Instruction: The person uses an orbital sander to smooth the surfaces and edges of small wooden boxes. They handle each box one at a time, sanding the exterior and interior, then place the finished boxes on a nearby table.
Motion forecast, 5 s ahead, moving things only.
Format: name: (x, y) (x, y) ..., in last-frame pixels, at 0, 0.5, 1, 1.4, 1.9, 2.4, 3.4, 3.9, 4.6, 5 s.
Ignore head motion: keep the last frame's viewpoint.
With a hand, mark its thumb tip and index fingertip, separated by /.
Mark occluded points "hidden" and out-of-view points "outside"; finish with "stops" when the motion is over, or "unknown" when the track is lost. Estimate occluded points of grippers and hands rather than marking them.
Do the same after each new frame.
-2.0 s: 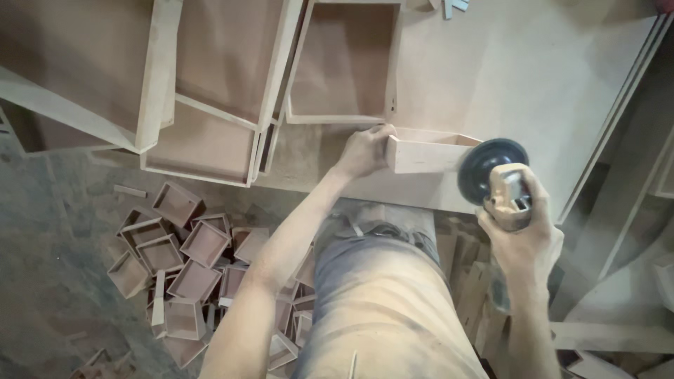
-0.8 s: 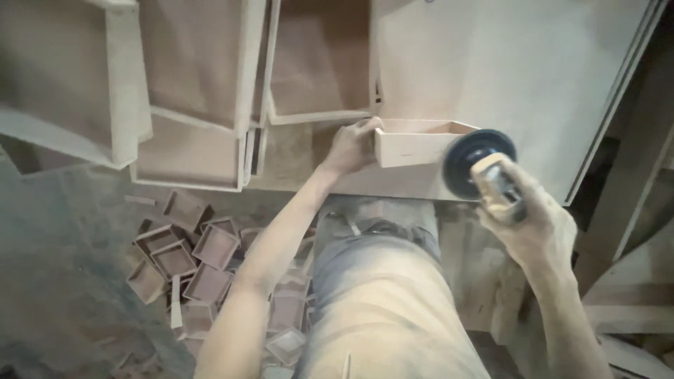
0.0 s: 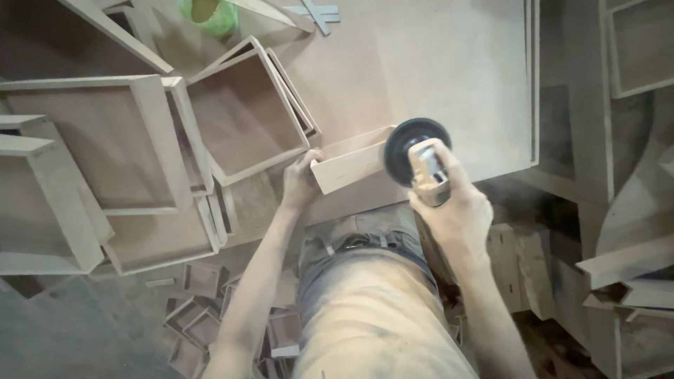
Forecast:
handheld power sander with black disc: (425, 168) (352, 194) (405, 189) (529, 198) (509, 237) (380, 197) (468, 200) (491, 230) (415, 148) (343, 92)
small square wooden box: (355, 161) (380, 149) (359, 158) (361, 156) (365, 172) (360, 151) (368, 157) (360, 158) (370, 117) (375, 109)
left hand: (327, 168)/(321, 160) (321, 165)/(319, 158) (326, 168)/(316, 160) (326, 173)/(314, 158) (355, 188)/(355, 142) (322, 161)/(319, 157) (321, 165)/(319, 160) (363, 165)/(349, 144) (340, 156)/(327, 158) (333, 156)/(327, 163)
right hand: (410, 195)/(439, 139) (352, 217)/(351, 179) (407, 213)/(408, 168) (501, 213)/(556, 182) (480, 244)/(541, 223) (378, 223)/(384, 182) (444, 212)/(490, 174) (463, 236)/(519, 214) (402, 170)/(424, 130) (343, 118)/(338, 79)

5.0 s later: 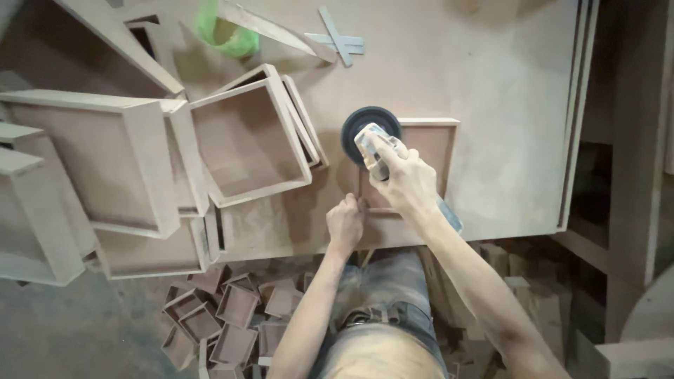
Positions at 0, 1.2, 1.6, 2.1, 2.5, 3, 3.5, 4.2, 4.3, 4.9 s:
handheld power sander with black disc: (378, 149) (455, 178) (451, 143) (473, 213) (474, 257) (367, 205) (392, 247) (504, 208) (520, 203) (527, 252)
small square wooden box: (413, 158) (403, 169) (396, 174) (405, 167) (423, 169) (421, 167) (410, 166) (409, 172) (411, 171) (405, 156)
left hand: (362, 199)/(355, 205) (361, 145)/(362, 139) (359, 145)/(364, 140) (362, 145)/(365, 141) (381, 146)/(373, 141) (386, 131)/(388, 131) (382, 129)/(382, 131) (382, 133)/(384, 134) (383, 133)/(385, 133) (369, 133)/(369, 129)
right hand: (374, 175)/(374, 136) (434, 195)/(468, 161) (432, 163)/(461, 123) (454, 227)/(491, 199) (450, 264)/(489, 246) (359, 231)/(368, 196) (382, 269)/(398, 241) (483, 224)/(521, 196) (496, 215)/(541, 191) (498, 251)/(554, 242)

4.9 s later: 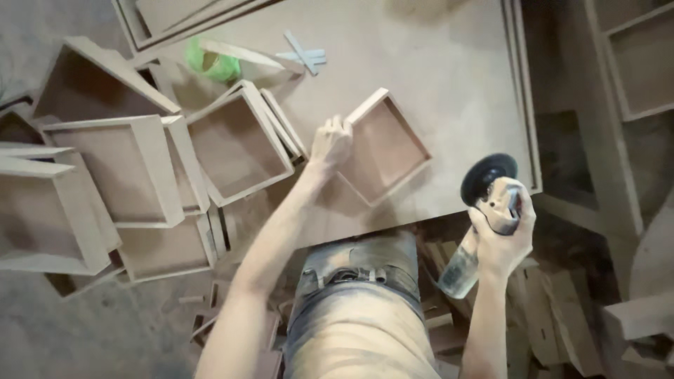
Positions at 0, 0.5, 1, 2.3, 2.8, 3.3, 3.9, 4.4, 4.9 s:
handheld power sander with black disc: (497, 204) (544, 259) (554, 272) (357, 147) (424, 129) (441, 160) (434, 154) (447, 202) (460, 247)
small square wooden box: (381, 147) (423, 129) (433, 151) (400, 161) (389, 168) (382, 164) (377, 165) (378, 162) (385, 163)
left hand: (344, 132)/(344, 128) (407, 96)/(422, 86) (429, 151)/(449, 162) (364, 202)/(359, 206) (359, 197)/(352, 206) (360, 191)/(347, 201) (355, 182)/(348, 194) (352, 180)/(345, 191) (362, 118)/(360, 105)
right hand: (471, 209)/(518, 189) (517, 255)/(576, 248) (527, 267)/(581, 264) (355, 170)/(354, 135) (412, 151)/(428, 112) (422, 176)/(453, 145) (417, 173)/(443, 139) (430, 217)/(458, 191) (440, 256)/(474, 238)

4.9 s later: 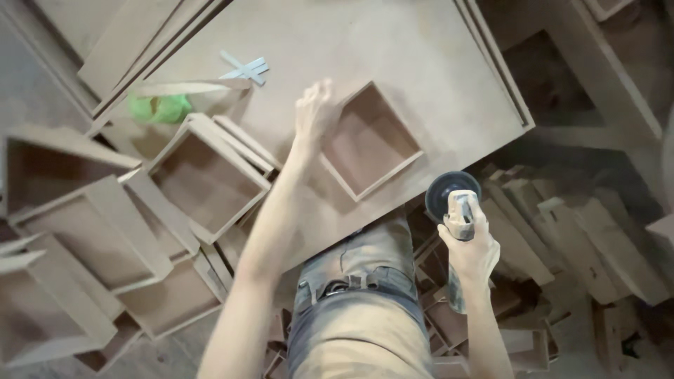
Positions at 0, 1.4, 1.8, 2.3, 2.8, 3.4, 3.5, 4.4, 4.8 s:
handheld power sander with black disc: (458, 213) (324, 169) (372, 197) (429, 159) (337, 85) (408, 103) (416, 107) (444, 127) (474, 161)
small square wooden box: (369, 141) (362, 116) (361, 117) (356, 120) (357, 138) (355, 125) (356, 124) (362, 121) (356, 140)
left hand: (333, 101)/(328, 88) (318, 102)/(323, 101) (316, 108)/(321, 108) (312, 107)/(317, 107) (312, 121)/(314, 116) (311, 119)/(314, 113) (311, 117)/(315, 113) (312, 114)/(314, 111) (315, 146)/(315, 141)
right hand: (439, 226)/(471, 200) (326, 195)/(320, 161) (371, 221)/(372, 187) (418, 181)/(436, 142) (335, 111)/(334, 65) (395, 128)/(410, 83) (403, 132)/(421, 87) (434, 154)/(447, 117) (455, 172)/(496, 145)

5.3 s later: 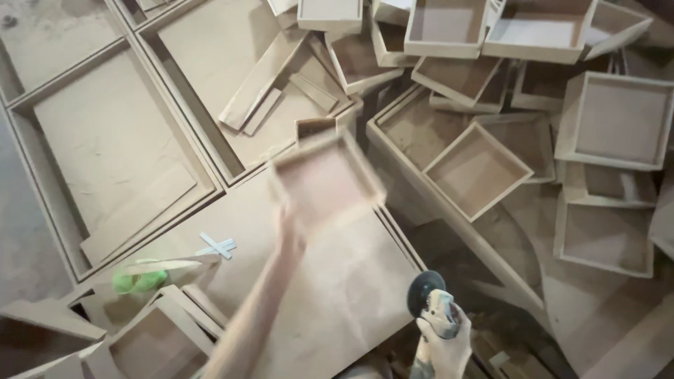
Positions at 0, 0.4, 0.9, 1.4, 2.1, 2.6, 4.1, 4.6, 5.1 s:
handheld power sander with black disc: (436, 310) (423, 301) (400, 292) (377, 289) (364, 281) (364, 274) (354, 307) (292, 348) (326, 314)
small square wooden box: (326, 183) outside hidden hidden hidden hidden hidden hidden hidden
small square wooden box: outside outside outside outside outside (187, 342) (279, 281) (320, 295) (312, 304)
left hand: (296, 199)/(295, 202) (342, 71)/(347, 74) (275, 370)/(266, 363) (257, 317)/(244, 320) outside (232, 331)/(230, 319) (283, 309)/(289, 301) (309, 316)/(303, 311) (308, 319)/(299, 319)
right hand: (421, 319)/(455, 307) (406, 317)/(438, 296) (395, 305)/(407, 283) (374, 292)/(375, 281) (355, 280)/(349, 281) (369, 290)/(359, 283) (350, 323)/(360, 283) (306, 372)/(283, 333) (329, 340)/(321, 296)

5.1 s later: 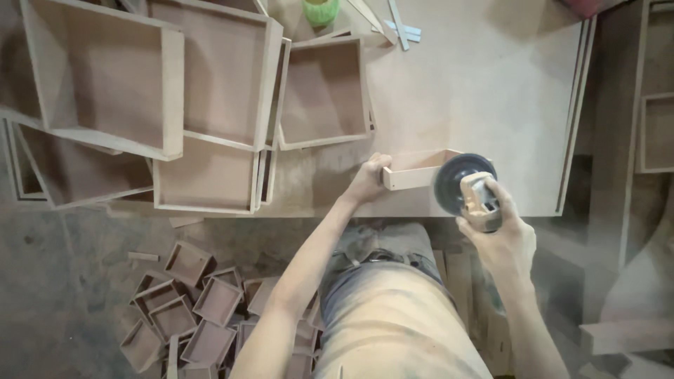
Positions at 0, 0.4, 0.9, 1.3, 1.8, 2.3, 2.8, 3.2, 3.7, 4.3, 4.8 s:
handheld power sander with black disc: (475, 198) (417, 200) (453, 201) (476, 195) (531, 207) (558, 271) (472, 211) (403, 186) (517, 192) (547, 260) (467, 212)
small square wooden box: (427, 172) (436, 166) (419, 172) (412, 173) (417, 173) (427, 180) (421, 161) (430, 165) (429, 167) (418, 184) (416, 162)
left hand: (393, 178)/(386, 171) (393, 177)/(384, 169) (389, 179)/(381, 174) (389, 178)/(380, 173) (387, 177)/(382, 171) (423, 191)/(430, 170) (394, 174)/(387, 147) (385, 165)/(384, 156) (387, 171)/(382, 161) (409, 191)/(417, 160) (379, 170)/(379, 153)
right hand: (455, 220)/(485, 178) (421, 230)/(423, 187) (447, 228)/(468, 187) (456, 219)/(490, 178) (508, 228)/(554, 196) (529, 274)/(587, 265) (453, 232)/(491, 192) (400, 212)/(406, 164) (497, 213)/(537, 175) (518, 266)/(574, 250) (447, 231)/(483, 191)

